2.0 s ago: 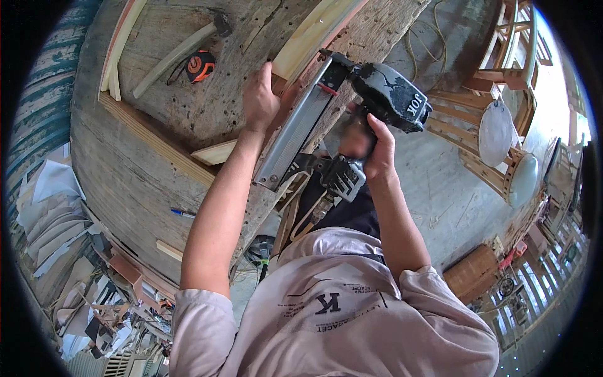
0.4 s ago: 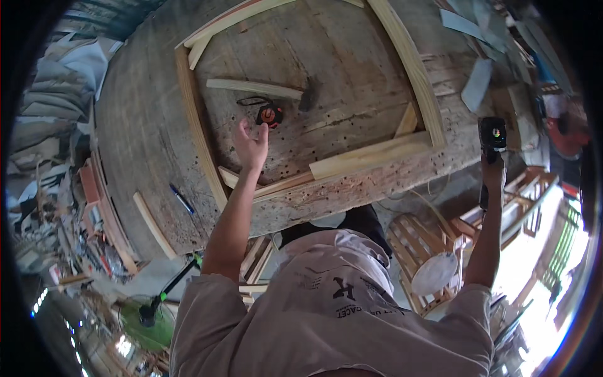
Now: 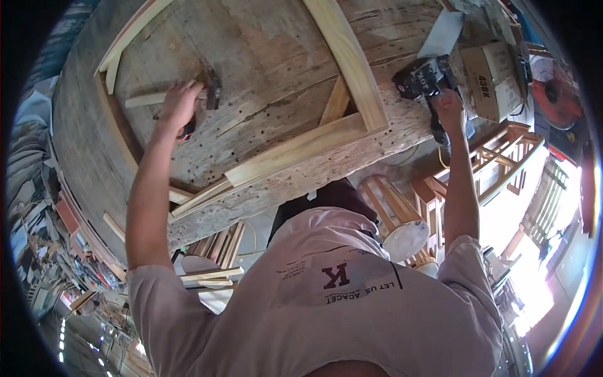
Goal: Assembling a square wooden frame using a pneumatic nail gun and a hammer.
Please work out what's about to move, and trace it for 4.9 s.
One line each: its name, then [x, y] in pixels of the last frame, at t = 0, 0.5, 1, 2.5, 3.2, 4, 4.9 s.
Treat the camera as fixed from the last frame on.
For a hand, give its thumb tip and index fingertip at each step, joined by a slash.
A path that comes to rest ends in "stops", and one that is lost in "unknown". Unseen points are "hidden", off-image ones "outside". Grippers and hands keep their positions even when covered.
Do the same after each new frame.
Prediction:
wooden-handled hammer: [174, 95] [365, 136] [312, 169] [420, 149] [421, 143] [411, 135] [396, 125]
left hand: [195, 98]/[200, 87] [250, 41]/[259, 25] [236, 148]/[238, 151] [284, 125]/[273, 132] [276, 123]/[268, 135] [274, 121]/[266, 135] [270, 120]/[264, 132]
right hand: [434, 100]/[444, 90] [339, 151]/[319, 107] [318, 189]/[327, 174] [403, 170]/[412, 168] [408, 161]/[419, 148] [406, 154]/[414, 144] [404, 145]/[411, 135]

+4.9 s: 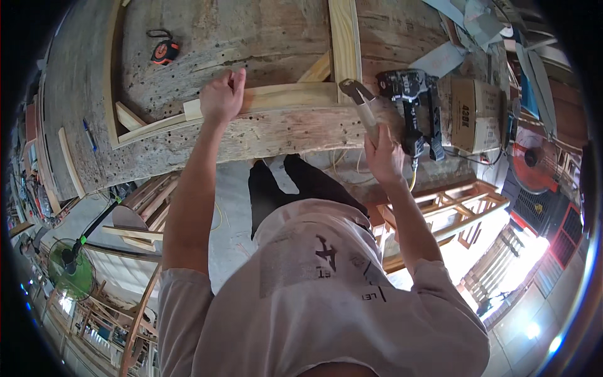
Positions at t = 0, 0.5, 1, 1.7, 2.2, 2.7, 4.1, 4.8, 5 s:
wooden-handled hammer: [366, 113] [395, 95] [423, 56] hidden hidden hidden hidden hidden [401, 52]
square wooden frame: [226, 42] [226, 42] [226, 42] [206, 32] [168, 18] [190, 15] [183, 34] [189, 60] [189, 60]
short pale wooden slat: [70, 163] [70, 163] [70, 163] [70, 163] [70, 163] [70, 163] [70, 163] [125, 126] [145, 135]
left hand: [245, 70]/[234, 83] [245, 77]/[233, 88] [275, 77]/[263, 89] [192, 110]/[202, 118] [92, 69]/[97, 60] [170, 129]/[168, 128] [82, 156]/[75, 165] [137, 131]/[132, 121] [149, 141]/[140, 134]
right hand: [368, 136]/[379, 129] [385, 115]/[394, 110] [424, 68]/[430, 64] [368, 47]/[341, 37] [197, 123]/[199, 95] [263, 14]/[261, 8] [185, 145]/[186, 120] [193, 95]/[204, 85] [206, 113]/[214, 99]

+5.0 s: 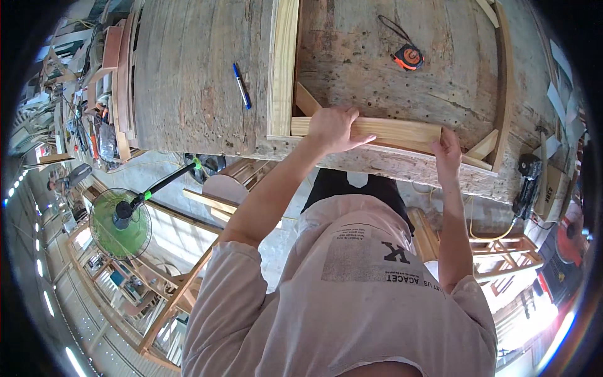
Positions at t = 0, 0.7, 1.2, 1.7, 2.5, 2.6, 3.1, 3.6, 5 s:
black pneumatic nail gun: [528, 183] [528, 183] [528, 183] [528, 183] [527, 173] [526, 176] [526, 170] [529, 171] [523, 186]
short pale wooden slat: [369, 129] [370, 135] [372, 135] [374, 138] [372, 138] [374, 137] [373, 138] [417, 130] [359, 132]
left hand: [373, 138]/[350, 121] [369, 143]/[344, 126] [388, 138]/[368, 118] [391, 146]/[365, 129] [386, 148]/[360, 133] [386, 147]/[359, 131] [388, 148]/[363, 133] [410, 145]/[393, 119] [376, 143]/[352, 126]
right hand: [432, 139]/[437, 128] [425, 149]/[432, 151] [429, 153]/[429, 151] [507, 164]/[510, 161] [520, 180]/[533, 178] [519, 182]/[532, 179] [519, 179]/[526, 176] [512, 166]/[519, 159] [411, 145]/[420, 133]

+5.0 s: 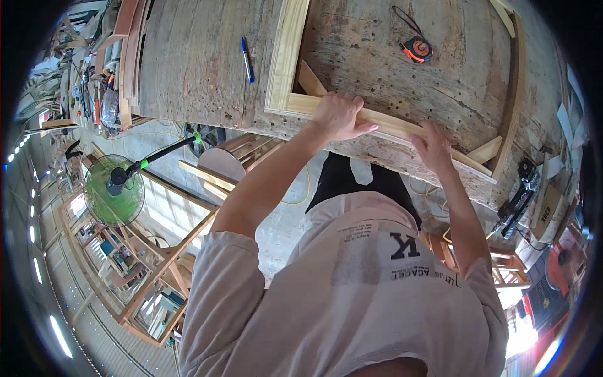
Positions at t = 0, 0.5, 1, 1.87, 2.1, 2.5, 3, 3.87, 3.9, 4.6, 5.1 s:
black pneumatic nail gun: [520, 195] [520, 195] [540, 201] [470, 69] [338, 24] [324, 37] [316, 31] [446, 36] [463, 41] [516, 194] [121, 120]
short pale wooden slat: [358, 115] [363, 120] [376, 120] [361, 125] [346, 119] [368, 147] [366, 141] [350, 125] [353, 124] [361, 122] [358, 116]
left hand: [374, 129]/[352, 109] [373, 129]/[350, 113] [383, 130]/[360, 115] [374, 137]/[351, 117] [361, 116]/[363, 118] [373, 157]/[369, 124] [362, 135]/[361, 127] [363, 141]/[348, 120] [362, 140]/[345, 119] [391, 149]/[387, 122] [400, 133]/[398, 128]
right hand: [411, 137]/[422, 126] [419, 145]/[420, 128] [538, 196]/[544, 198] [510, 130]/[493, 134] [398, 63]/[373, 80] [367, 65]/[350, 90] [367, 61]/[356, 78] [475, 86]/[451, 94] [492, 96]/[470, 102] [502, 211]/[492, 191] [354, 109]/[357, 112]

